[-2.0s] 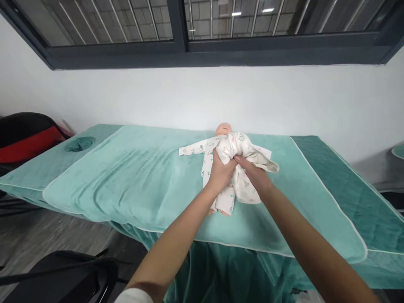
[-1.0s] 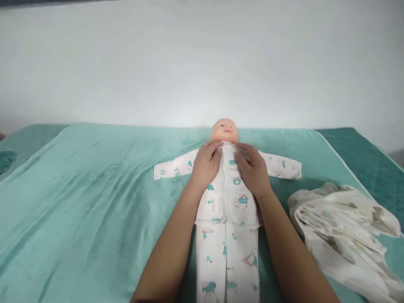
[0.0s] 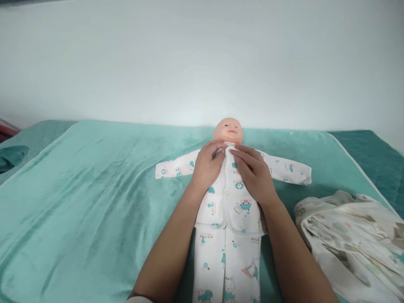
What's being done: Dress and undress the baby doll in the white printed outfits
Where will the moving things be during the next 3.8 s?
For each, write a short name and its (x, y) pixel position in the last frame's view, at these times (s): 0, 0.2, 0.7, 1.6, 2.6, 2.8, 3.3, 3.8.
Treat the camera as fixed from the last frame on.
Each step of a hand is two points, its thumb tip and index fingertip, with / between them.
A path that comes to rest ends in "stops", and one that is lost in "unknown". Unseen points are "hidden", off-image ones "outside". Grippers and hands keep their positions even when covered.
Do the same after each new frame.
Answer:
left hand: (222, 151)/(230, 148) (222, 151)/(230, 149) (222, 151)/(231, 148) (221, 151)/(234, 150) (218, 160)/(227, 162) (221, 165)/(229, 166) (227, 170)/(230, 168) (232, 172)/(234, 172)
right hand: (238, 158)/(229, 152) (237, 159)/(229, 152) (237, 158)/(229, 153) (235, 161)/(233, 145) (237, 164)/(234, 166) (238, 165)/(232, 172) (235, 165)/(228, 170) (236, 164)/(230, 162)

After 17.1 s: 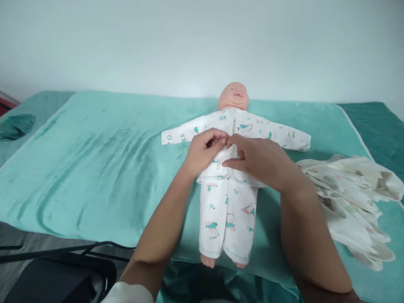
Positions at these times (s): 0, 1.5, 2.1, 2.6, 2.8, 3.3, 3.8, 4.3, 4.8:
white printed baby shirt: (232, 138) (236, 144) (237, 143) (236, 143) (264, 144) (256, 125) (273, 147) (267, 163) (272, 158)
left hand: (225, 139)/(228, 140) (226, 153)/(232, 150) (226, 153)/(233, 152) (222, 148)/(224, 147) (188, 133)/(188, 128) (207, 128)/(205, 128) (190, 125)/(191, 130) (204, 124)/(207, 114) (191, 123)/(196, 118)
right hand: (227, 161)/(230, 150) (239, 156)/(238, 147) (238, 156)/(230, 140) (244, 146)/(242, 136) (279, 135)/(283, 126) (248, 132)/(254, 126) (282, 128)/(285, 129) (259, 126)/(251, 117) (266, 114)/(261, 109)

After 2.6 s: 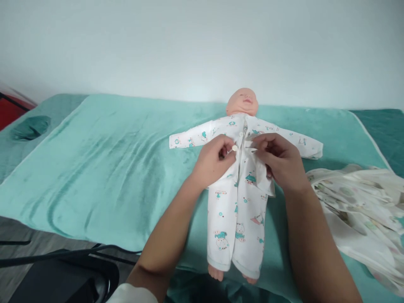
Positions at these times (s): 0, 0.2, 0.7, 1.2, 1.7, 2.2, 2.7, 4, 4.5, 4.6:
white printed baby shirt: (243, 147) (273, 149) (263, 130) (281, 153) (274, 169) (279, 162) (275, 139) (217, 158) (206, 159) (205, 157)
left hand: (232, 154)/(234, 153) (198, 138)/(197, 133) (215, 133)/(213, 133) (198, 129)/(199, 135) (212, 129)/(215, 119) (199, 127)/(203, 122) (201, 127)/(203, 124) (201, 139)/(199, 123) (195, 141)/(193, 129) (194, 143)/(194, 128)
right hand: (255, 153)/(253, 143) (293, 143)/(297, 134) (259, 138)/(264, 132) (293, 134)/(296, 135) (269, 132)/(261, 123) (276, 120)/(271, 115) (212, 133)/(212, 135) (217, 132)/(213, 126) (276, 138)/(274, 127) (275, 141)/(276, 129)

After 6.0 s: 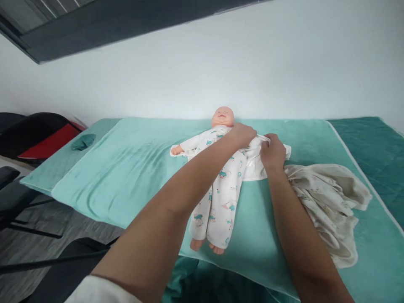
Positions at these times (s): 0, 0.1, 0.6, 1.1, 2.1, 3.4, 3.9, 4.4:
baby doll: (221, 164) (218, 162) (211, 161) (218, 164) (203, 163) stops
white printed baby pants: (217, 190) (217, 190) (217, 190) (217, 190) (210, 192) (214, 200) stops
left hand: (242, 143)/(250, 140) (237, 140)/(246, 135) (229, 138)/(237, 133) (241, 145)/(248, 138) (211, 142)/(209, 143) (198, 168)/(197, 169) stops
right hand: (266, 143)/(264, 137) (268, 143)/(265, 137) (266, 142)/(271, 136) (280, 144)/(279, 132) (209, 144)/(216, 136) (232, 163)/(239, 170) (231, 172)/(242, 179) (217, 192)/(228, 183)

